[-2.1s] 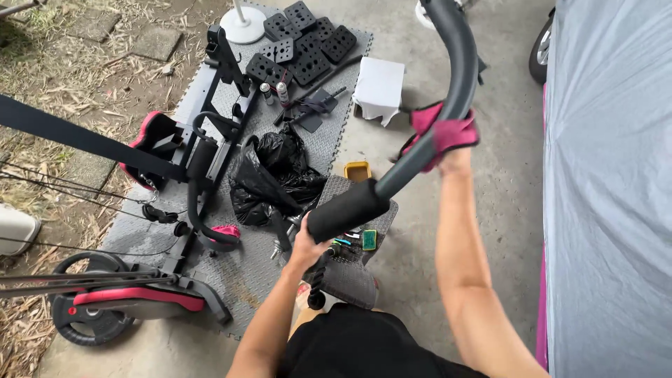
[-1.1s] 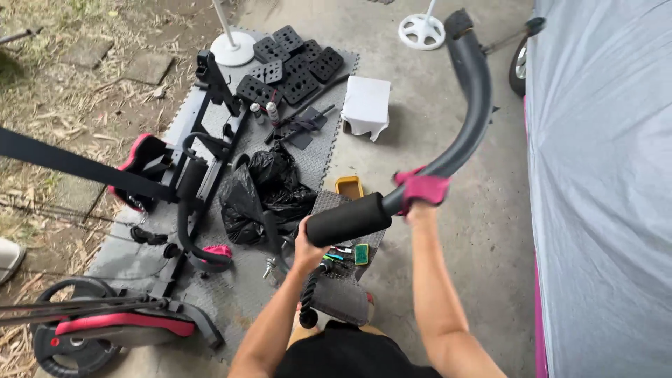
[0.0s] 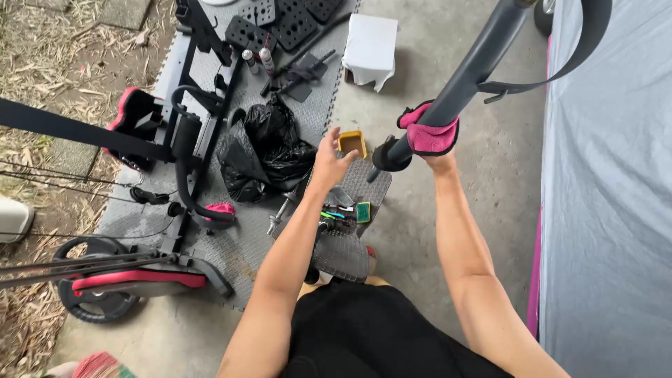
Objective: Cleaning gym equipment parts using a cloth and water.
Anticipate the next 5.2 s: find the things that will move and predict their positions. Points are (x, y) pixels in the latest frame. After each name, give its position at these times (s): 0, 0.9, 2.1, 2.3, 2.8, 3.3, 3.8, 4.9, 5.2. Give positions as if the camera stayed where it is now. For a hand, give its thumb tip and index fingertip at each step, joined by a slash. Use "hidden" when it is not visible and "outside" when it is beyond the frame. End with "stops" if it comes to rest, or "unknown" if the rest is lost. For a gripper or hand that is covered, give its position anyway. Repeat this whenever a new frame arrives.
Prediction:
curved dark gray gym machine arm with foam pad: (452, 100) (421, 112) (410, 101) (404, 100) (402, 100) (400, 94) (391, 98) (385, 101) (386, 101)
pink and gray cleaning cloth: (430, 132) (402, 147) (396, 133) (390, 134) (396, 144) (384, 132) (381, 140) (389, 144) (395, 143)
left hand: (358, 153)/(337, 126) (375, 143)/(362, 121) (371, 163)/(372, 145) (382, 173)/(378, 150) (391, 168)/(392, 143) (362, 144)/(358, 129) (401, 87)/(387, 82) (394, 90)/(382, 80) (396, 96)/(391, 89)
right hand: (410, 129)/(412, 122) (383, 145)/(389, 135) (406, 116)/(398, 116) (382, 128)/(386, 119) (416, 130)/(404, 121) (396, 116)/(390, 117) (384, 128)/(385, 122) (405, 125)/(403, 121) (419, 121)/(412, 123)

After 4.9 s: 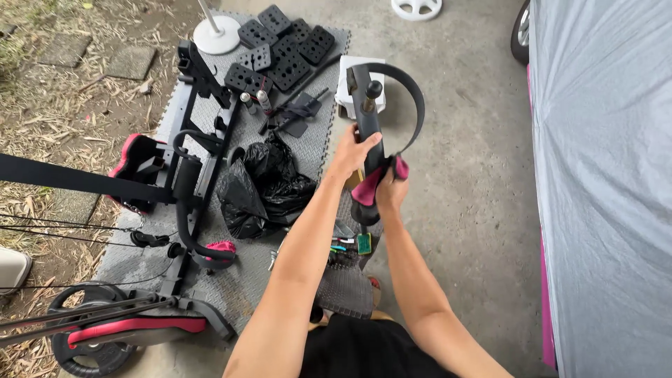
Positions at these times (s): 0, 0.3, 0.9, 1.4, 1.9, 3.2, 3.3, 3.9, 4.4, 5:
curved dark gray gym machine arm with foam pad: (371, 142) (372, 143) (370, 143) (364, 137) (357, 134) (381, 148) (392, 155) (395, 159) (386, 169) (385, 153)
pink and gray cleaning cloth: (378, 182) (384, 180) (403, 168) (387, 170) (379, 162) (414, 148) (410, 150) (407, 138) (394, 161) (394, 150)
left hand: (378, 133)/(366, 123) (380, 138)/(376, 131) (377, 136)/(371, 128) (372, 136)/(369, 126) (360, 133)/(356, 123) (389, 173)/(374, 161) (400, 171)/(384, 159) (406, 178)/(390, 165) (398, 184)/(384, 171) (402, 169)/(380, 155)
right hand: (392, 163)/(390, 159) (405, 158)/(399, 160) (427, 155)/(414, 147) (383, 160)/(383, 147) (377, 152)/(379, 145) (439, 106)/(425, 115) (425, 110)/(412, 119) (405, 123)/(393, 123) (380, 143)/(374, 135) (393, 153)/(379, 142)

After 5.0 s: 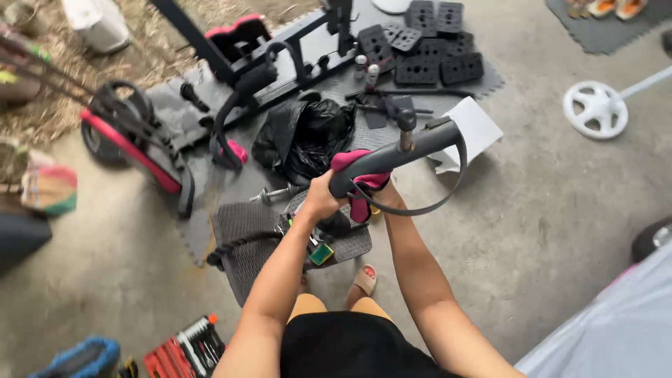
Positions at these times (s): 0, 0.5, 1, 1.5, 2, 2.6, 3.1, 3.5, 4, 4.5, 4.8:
curved dark gray gym machine arm with foam pad: (352, 176) (350, 174) (357, 174) (377, 182) (385, 156) (387, 165) (388, 168) (390, 175) (387, 175) (376, 178) (377, 181)
pink and gray cleaning cloth: (360, 181) (392, 195) (441, 188) (417, 221) (467, 211) (432, 199) (437, 177) (440, 171) (416, 206) (431, 197) (428, 206)
left hand: (351, 201)/(346, 173) (354, 199)/(346, 181) (353, 194)/(350, 178) (374, 200)/(379, 169) (385, 180)/(379, 153) (387, 189)/(382, 161) (386, 191)/(383, 165) (386, 198)/(385, 173) (384, 198)/(381, 169) (372, 206)/(372, 173) (372, 206)/(375, 175)
right hand: (355, 181)/(356, 163) (396, 217)/(384, 182) (488, 153)/(448, 146) (458, 203)/(442, 192) (472, 226)/(467, 202) (447, 179)/(467, 147) (450, 161)/(458, 147) (448, 151)/(441, 142) (454, 188)/(427, 184) (448, 167)/(433, 163) (451, 171)/(445, 161)

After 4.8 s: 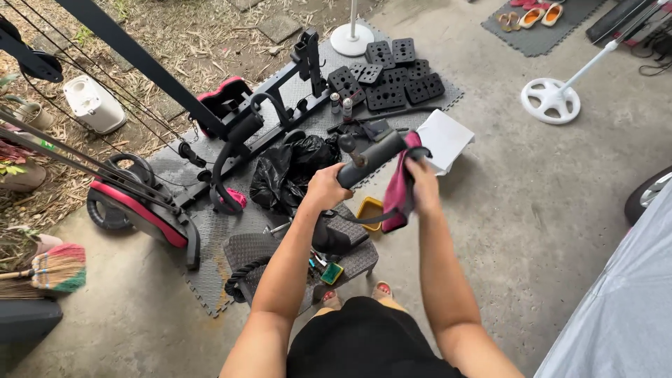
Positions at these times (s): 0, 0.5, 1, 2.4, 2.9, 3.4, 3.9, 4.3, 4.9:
curved dark gray gym machine arm with foam pad: (352, 173) (369, 185) (381, 177) (387, 178) (388, 174) (387, 169) (385, 167) (385, 164) (374, 171)
pink and gray cleaning cloth: (401, 187) (412, 170) (421, 166) (433, 177) (422, 162) (424, 163) (429, 145) (428, 162) (405, 167)
left hand: (352, 196)/(349, 169) (365, 201)/(367, 175) (385, 198)/(380, 173) (392, 199)/(383, 173) (395, 194)/(385, 172) (396, 187)/(383, 168) (392, 183)/(382, 162) (390, 184)/(380, 163) (381, 186)/(371, 176)
right hand: (413, 150)/(406, 145) (415, 139)/(405, 140) (421, 182)/(408, 152) (429, 154)/(412, 147) (410, 142)/(396, 139) (391, 160)/(391, 155) (392, 155)/(390, 143) (396, 151)/(390, 133) (380, 161)/(377, 146)

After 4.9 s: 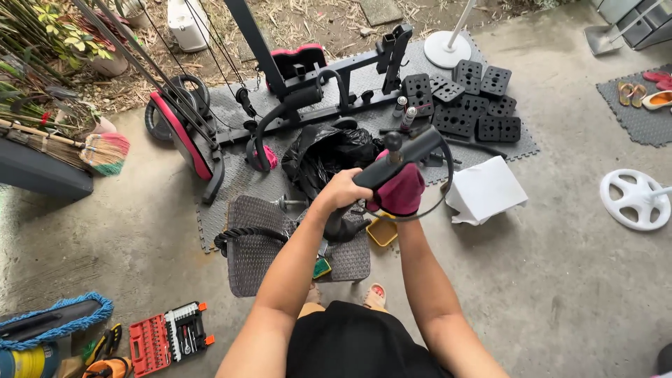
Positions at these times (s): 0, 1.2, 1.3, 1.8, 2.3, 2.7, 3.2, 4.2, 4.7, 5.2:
curved dark gray gym machine arm with foam pad: (370, 178) (378, 180) (377, 178) (377, 184) (378, 179) (374, 176) (377, 183) (376, 182) (384, 180) (382, 178)
pink and gray cleaning cloth: (399, 187) (412, 171) (405, 163) (402, 180) (396, 172) (391, 166) (404, 184) (406, 169) (402, 142) (421, 144)
left hand: (369, 195)/(367, 182) (378, 200)/(376, 186) (378, 199)/(376, 186) (383, 203)/(383, 188) (385, 197)/(385, 184) (384, 198)/(385, 182) (380, 203)/(381, 190) stops
right hand: (377, 171)/(382, 156) (404, 177)/(402, 125) (404, 171)/(418, 119) (400, 169)/(397, 142) (412, 158)/(431, 125) (410, 156)/(418, 128) (402, 172)/(393, 154) (418, 168)/(423, 139) (392, 129)/(402, 125) (445, 121)/(428, 127)

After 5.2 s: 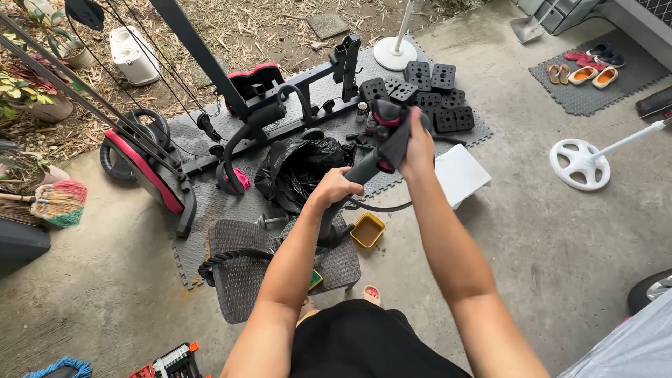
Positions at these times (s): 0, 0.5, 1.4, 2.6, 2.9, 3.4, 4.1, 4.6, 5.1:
curved dark gray gym machine arm with foam pad: (360, 173) (361, 175) (354, 183) (358, 171) (356, 174) (346, 168) (349, 172) (342, 174) (347, 171)
pink and gray cleaning cloth: (392, 134) (420, 127) (374, 158) (391, 159) (372, 157) (452, 144) (378, 176) (427, 137) (384, 135)
left hand: (361, 193)/(358, 183) (362, 191)/(357, 182) (355, 200)/(357, 187) (363, 191)/(361, 180) (366, 191)/(367, 179) (351, 187)/(351, 174) (351, 191)/(353, 173) (345, 195)/(347, 178) (350, 191)/(351, 178)
right hand: (411, 110)/(396, 118) (452, 102)/(430, 100) (382, 172)/(371, 160) (384, 188)/(386, 174) (368, 172)/(362, 155) (469, 153)/(480, 131) (395, 157)/(377, 138) (449, 126)/(422, 116) (394, 148)/(388, 130)

